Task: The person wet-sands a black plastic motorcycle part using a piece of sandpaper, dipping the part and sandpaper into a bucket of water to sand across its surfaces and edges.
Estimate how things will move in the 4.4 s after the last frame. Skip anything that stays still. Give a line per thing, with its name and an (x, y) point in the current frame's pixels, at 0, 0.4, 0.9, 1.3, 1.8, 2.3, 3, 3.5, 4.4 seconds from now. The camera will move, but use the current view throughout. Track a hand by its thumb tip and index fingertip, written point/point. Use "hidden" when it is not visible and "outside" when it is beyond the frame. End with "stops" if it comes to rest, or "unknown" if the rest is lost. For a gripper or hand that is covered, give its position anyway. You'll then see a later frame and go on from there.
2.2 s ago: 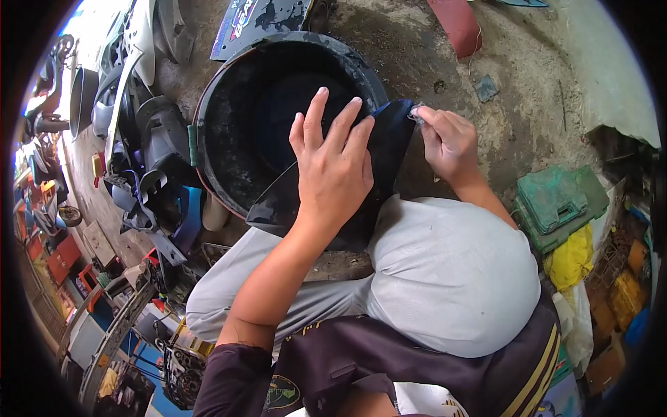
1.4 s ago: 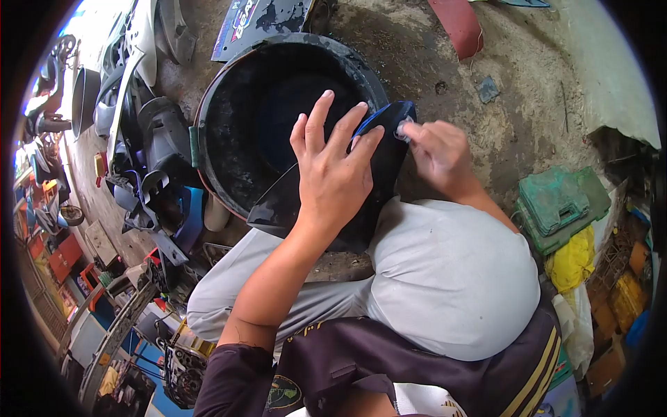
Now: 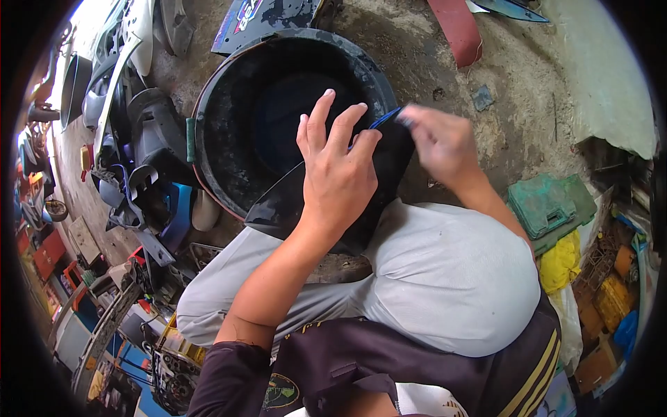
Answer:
small folded piece of sandpaper: (404, 121) (405, 124) (419, 108) (409, 117) (410, 107) (418, 108) (421, 104) (425, 110) (416, 113)
left hand: (354, 151)/(374, 135) (395, 164)/(384, 132) unknown
right hand: (414, 124)/(404, 112) (415, 129)/(409, 119) (423, 111)/(421, 100) (416, 121)/(410, 108) (417, 109)/(412, 100) (416, 109)/(411, 102) (423, 105)/(415, 98) (427, 112)/(421, 103) (423, 116)/(418, 108)

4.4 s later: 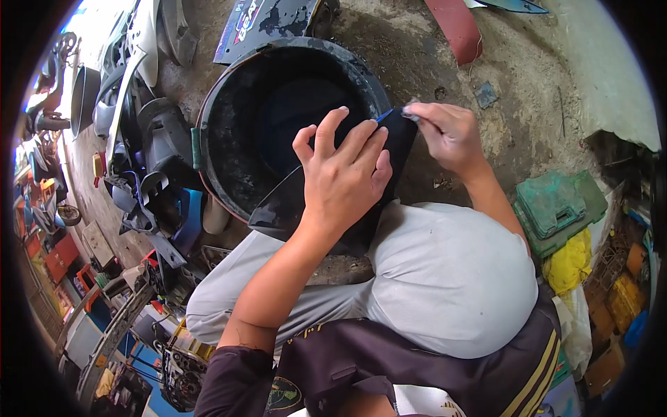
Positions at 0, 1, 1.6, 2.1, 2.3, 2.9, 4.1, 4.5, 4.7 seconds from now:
left hand: (376, 155)/(380, 136) (376, 154)/(381, 133) (376, 156)/(382, 134) (377, 155)/(382, 135) (377, 155)/(382, 134) (378, 156)/(383, 136) (378, 155)/(383, 134) (379, 156)/(384, 135) (379, 157)/(395, 134)

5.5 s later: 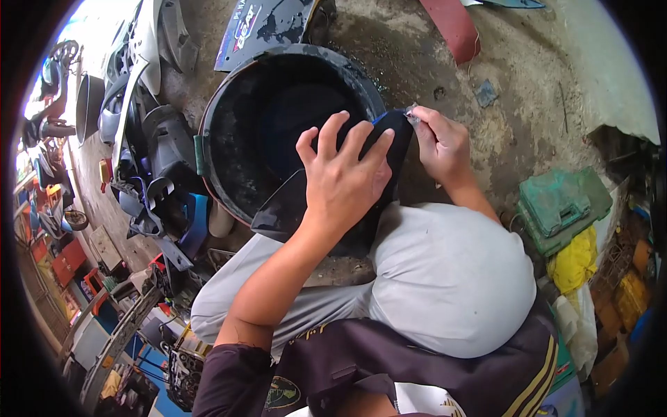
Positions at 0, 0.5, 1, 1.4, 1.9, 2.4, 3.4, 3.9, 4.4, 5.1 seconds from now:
black plastic motorcycle panel: (294, 205) (293, 205) (293, 204) (293, 204) (293, 204) (291, 205) (244, 250) (252, 207) (259, 202) (266, 204)
small folded piece of sandpaper: (412, 115) (411, 109) (402, 111) (413, 116) (415, 114) (423, 125) (622, 162) (415, 124) (387, 144) (389, 143)
left hand: (372, 160)/(390, 136) (390, 169)/(388, 138) (392, 169)/(388, 137) (391, 170)/(388, 137) (391, 168)/(387, 134) (386, 168)/(381, 134) (340, 246)/(338, 192) (340, 212)/(353, 149) (351, 205)/(361, 150) (361, 180)/(360, 149)
right hand: (414, 121)/(411, 111) (414, 118)/(411, 107) (408, 118)/(403, 107) (417, 116)/(411, 107) (419, 113)/(413, 103) (427, 125)/(426, 114) (617, 170)/(620, 141) (418, 130)/(414, 122) (397, 149)/(387, 143) (396, 148)/(386, 141)

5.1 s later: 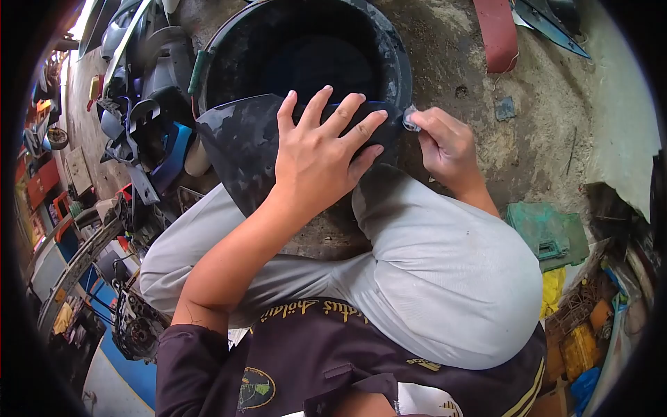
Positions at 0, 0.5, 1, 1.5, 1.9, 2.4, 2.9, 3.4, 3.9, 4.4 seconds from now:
small folded piece of sandpaper: (411, 119) (409, 121) (410, 111) (407, 112) (412, 117) (416, 108) stops
right hand: (416, 127)/(410, 116) (415, 128)/(409, 117) (414, 117)/(409, 107) (414, 119)/(407, 109) (416, 121)/(414, 114) (414, 107)/(410, 105) (406, 107)/(404, 112) stops

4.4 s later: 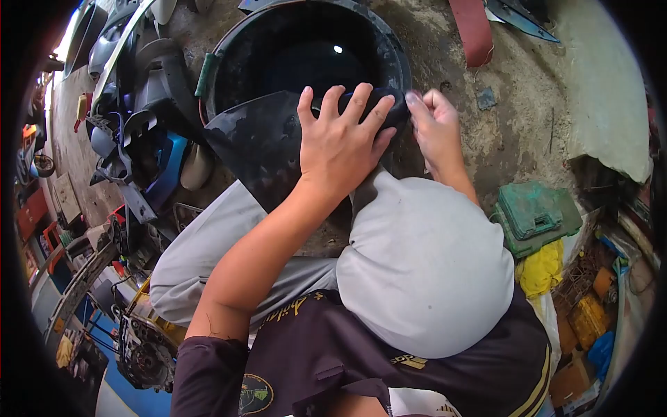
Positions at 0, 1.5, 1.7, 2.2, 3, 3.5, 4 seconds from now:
right hand: (406, 96)/(417, 115) (418, 86)/(424, 108) (421, 92)/(422, 111) (405, 89)/(413, 113) stops

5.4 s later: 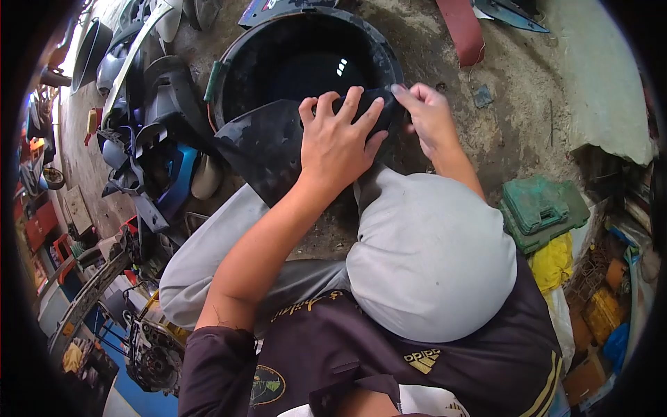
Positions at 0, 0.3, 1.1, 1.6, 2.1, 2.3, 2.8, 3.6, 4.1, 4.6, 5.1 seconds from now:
black plastic motorcycle panel: (279, 146) (280, 147) (280, 147) (281, 147) (280, 145) (281, 145) (297, 151) stops
small folded piece of sandpaper: (400, 92) (402, 96) (403, 94) (404, 94) (409, 84) (415, 84) (425, 92) (411, 94) (412, 92) (412, 93) (410, 99)
left hand: (376, 134)/(380, 103) (378, 134)/(382, 102) (378, 134)/(381, 103) (378, 132)/(382, 100) (376, 131)/(379, 98) (376, 132)/(381, 99) (389, 144)/(397, 110) (390, 133)/(394, 101) stops
right hand: (395, 88)/(407, 106) (396, 90)/(410, 109) (392, 88)/(412, 107) (393, 86)/(411, 107) (411, 76)/(410, 89) (415, 83)/(412, 88) (424, 94)/(420, 96) (407, 95)/(407, 102) (407, 95)/(409, 101) (406, 98)/(409, 106) (405, 101)/(408, 109)

